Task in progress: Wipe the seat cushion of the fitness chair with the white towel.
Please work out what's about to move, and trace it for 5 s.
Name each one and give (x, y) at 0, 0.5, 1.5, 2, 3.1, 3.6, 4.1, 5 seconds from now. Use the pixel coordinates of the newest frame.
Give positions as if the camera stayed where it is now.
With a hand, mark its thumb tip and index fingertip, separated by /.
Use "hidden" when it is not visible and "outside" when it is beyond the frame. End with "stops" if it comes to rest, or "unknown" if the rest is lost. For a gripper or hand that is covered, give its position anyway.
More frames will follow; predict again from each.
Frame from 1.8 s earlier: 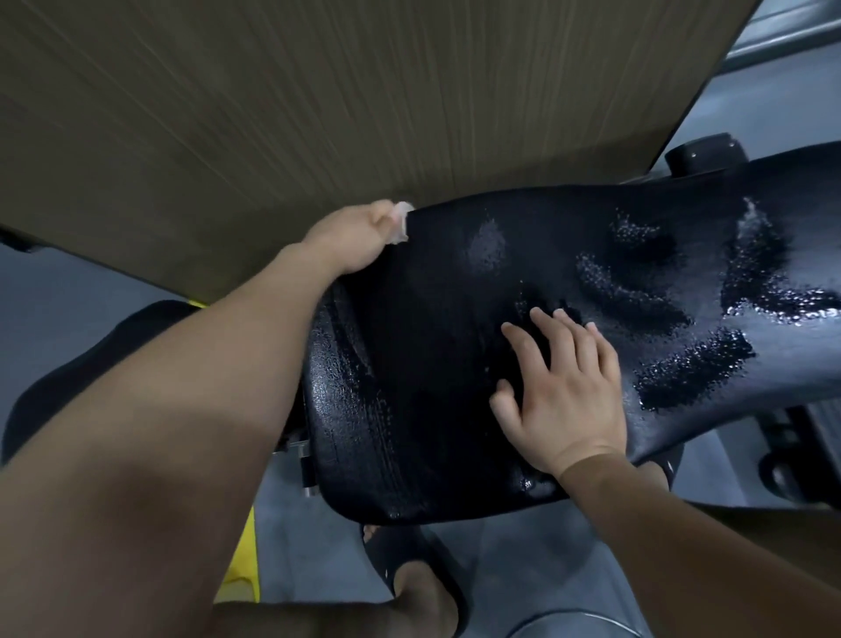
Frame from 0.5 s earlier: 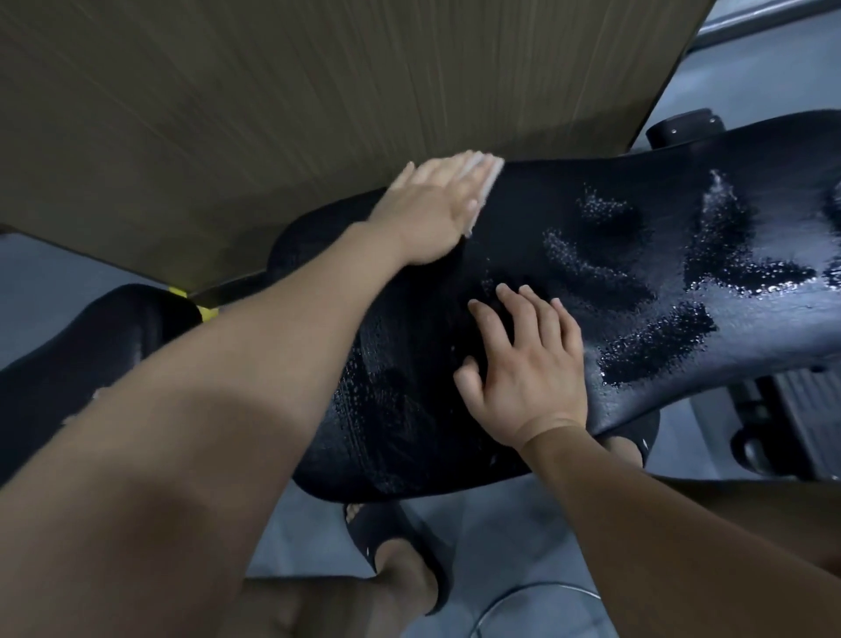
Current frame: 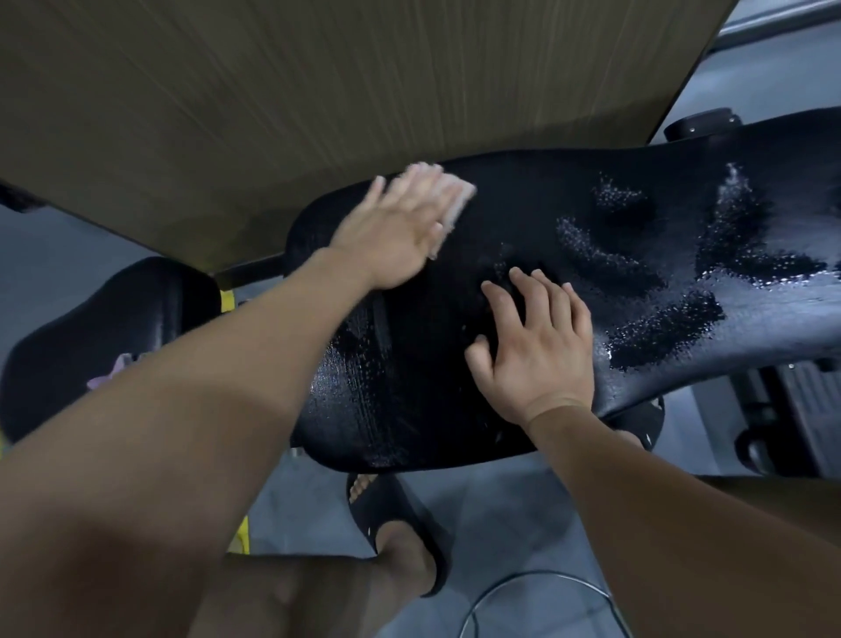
small white towel: (447, 204) (412, 225) (371, 275) (334, 278) (439, 362) (370, 362) (328, 301) (486, 166)
left hand: (432, 221)/(450, 175) (414, 247)/(411, 198) (366, 292)/(359, 245) (342, 293)/(325, 254) (436, 391)/(446, 337) (374, 380)/(365, 330) (338, 315)/(319, 277) (489, 153)/(482, 176)

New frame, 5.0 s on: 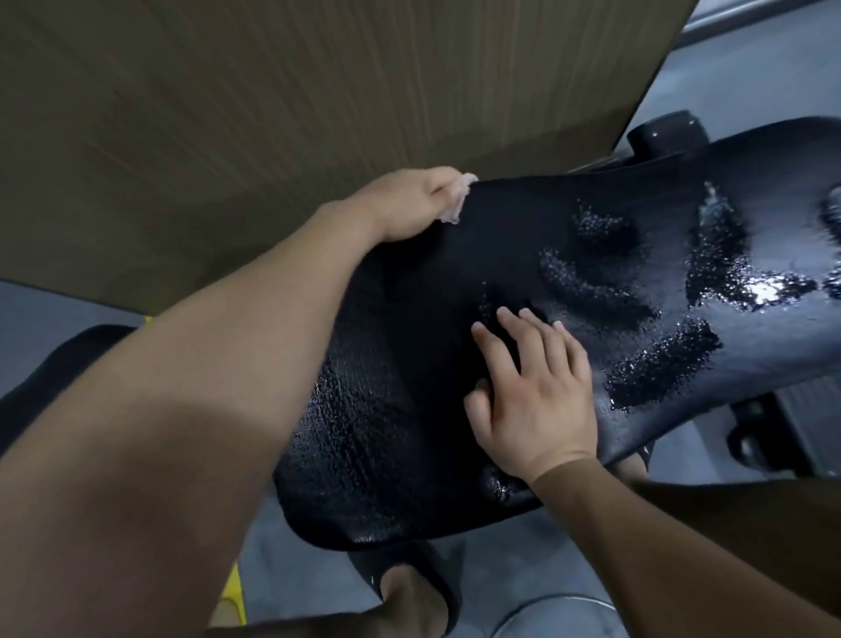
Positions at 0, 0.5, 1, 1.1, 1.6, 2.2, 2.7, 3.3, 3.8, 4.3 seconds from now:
small white towel: (457, 199) (501, 190) (601, 181) (601, 181) (508, 182) (480, 191) (349, 221) (458, 204) (290, 247) (250, 382)
left hand: (460, 186)/(453, 208) (509, 172)/(486, 207) (593, 172)/(581, 201) (605, 168)/(585, 202) (506, 175)/(494, 196) (487, 171)/(464, 208) (341, 206)/(335, 218) (452, 200)/(468, 175) (288, 231)/(299, 260) (244, 364)/(282, 398)

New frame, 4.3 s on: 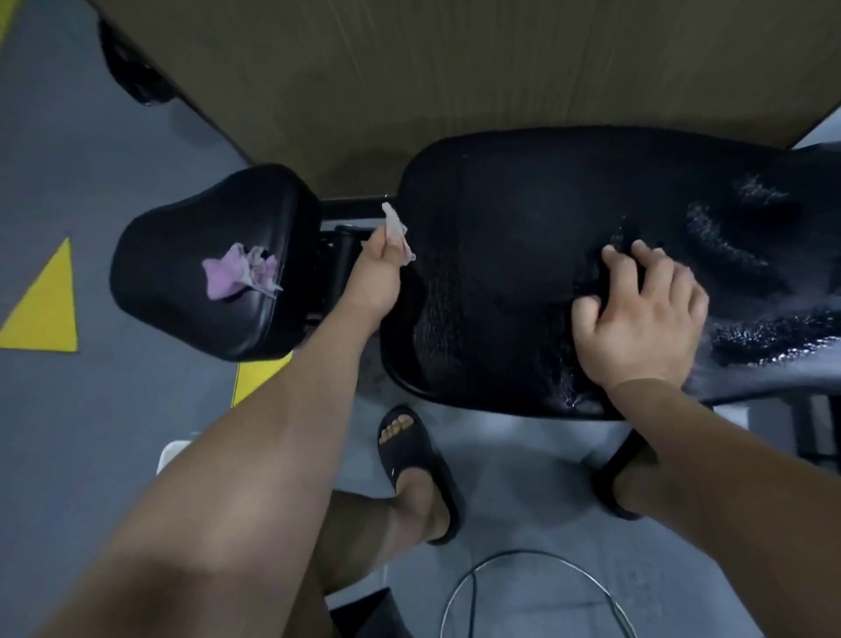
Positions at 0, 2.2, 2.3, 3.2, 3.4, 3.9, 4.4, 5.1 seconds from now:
small white towel: (397, 232) hidden (484, 401) (519, 406) (586, 423) (576, 378) (549, 377) (542, 362)
right hand: (603, 295)/(623, 252) (618, 366)/(609, 308) (621, 364)/(610, 305) (655, 378)/(628, 325) (656, 379)/(624, 324) (651, 368)/(630, 338) (581, 358)/(583, 344) (568, 365)/(572, 352)

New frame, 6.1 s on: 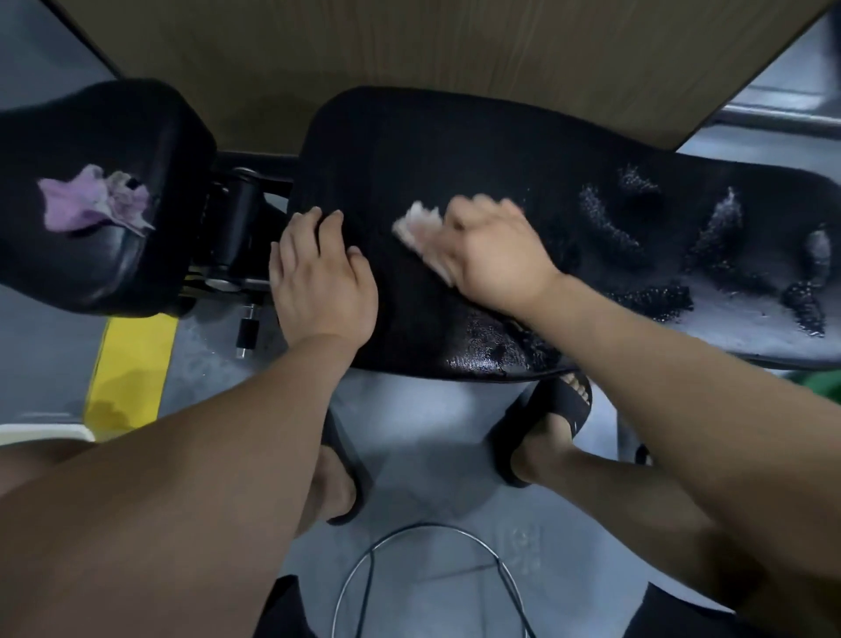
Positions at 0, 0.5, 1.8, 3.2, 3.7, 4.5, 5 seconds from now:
small white towel: (423, 235) (439, 253) (574, 370) (552, 389) (525, 393) (458, 393) (522, 393)
left hand: (347, 250)/(331, 215) (343, 252)/(331, 218) (448, 290)/(449, 251) (439, 291)/(446, 251) stops
right hand: (428, 242)/(412, 212) (451, 263)/(448, 243) (550, 380)/(573, 383) (571, 387)/(545, 379) (541, 394)/(520, 392) (465, 393)/(461, 400) (524, 401)/(530, 397)

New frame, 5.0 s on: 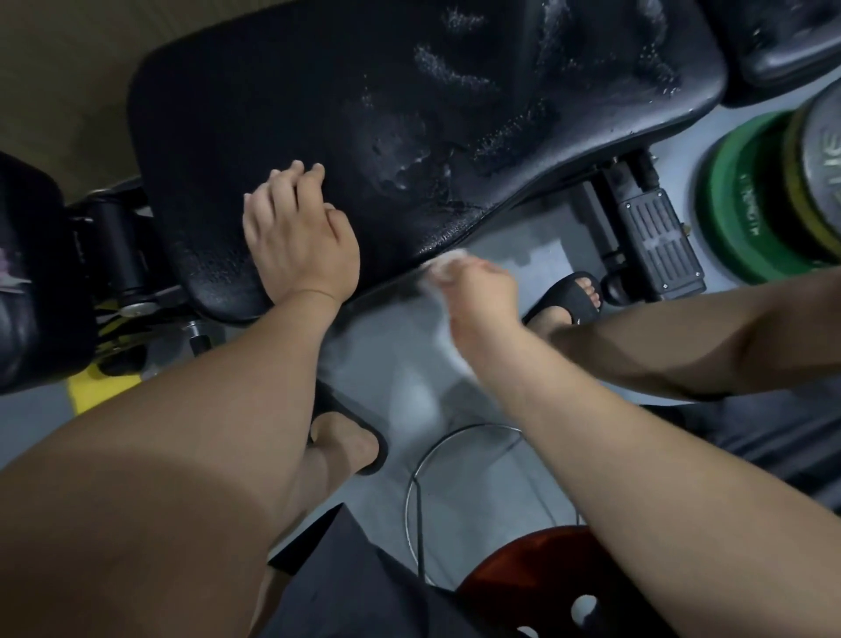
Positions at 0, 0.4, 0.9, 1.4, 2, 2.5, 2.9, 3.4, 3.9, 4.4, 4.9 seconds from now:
small white towel: (443, 264) (506, 217) (491, 224) (533, 186) (520, 189) (485, 199) (489, 171) (433, 200) (405, 209) (408, 132) (390, 212)
left hand: (321, 207)/(312, 169) (323, 206)/(313, 169) (322, 206)/(311, 168) (325, 206)/(314, 168) (323, 205)/(311, 169) (326, 208)/(311, 169) (323, 207)/(309, 169) (323, 207)/(309, 168) (322, 208)/(310, 170) (322, 207)/(312, 170) (306, 194)/(299, 154)
right hand: (450, 272)/(448, 262) (508, 233)/(503, 224) (499, 224)/(482, 232) (545, 187)/(526, 191) (535, 185)/(521, 196) (480, 180)/(496, 188) (488, 177)/(501, 173) (441, 201)/(440, 194) (439, 215)/(412, 201) (432, 132)/(415, 126) (406, 217)/(383, 213)

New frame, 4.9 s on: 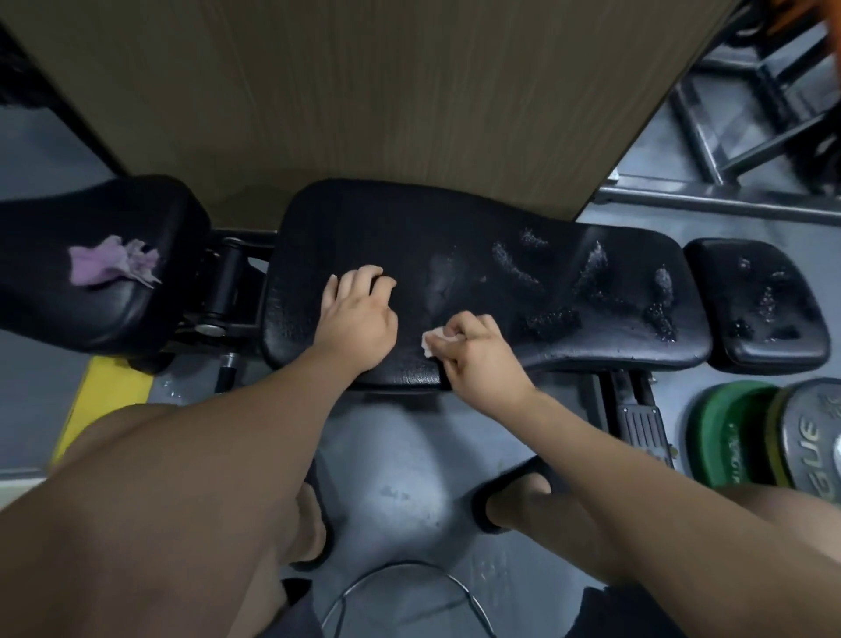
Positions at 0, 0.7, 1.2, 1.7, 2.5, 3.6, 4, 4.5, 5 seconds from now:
small white towel: (436, 342) (434, 218) (426, 259) (449, 229) (434, 282) (421, 289) (449, 242) (473, 265) (461, 252)
left hand: (383, 306)/(390, 278) (383, 267)/(377, 239) stops
right hand: (447, 350)/(432, 341) (447, 219)/(434, 219) (439, 274)/(424, 254) (462, 213)/(462, 204) (458, 290)/(437, 273) (448, 299)/(424, 275) (471, 260)/(455, 233) (497, 293)/(477, 257) (484, 277)/(463, 246)

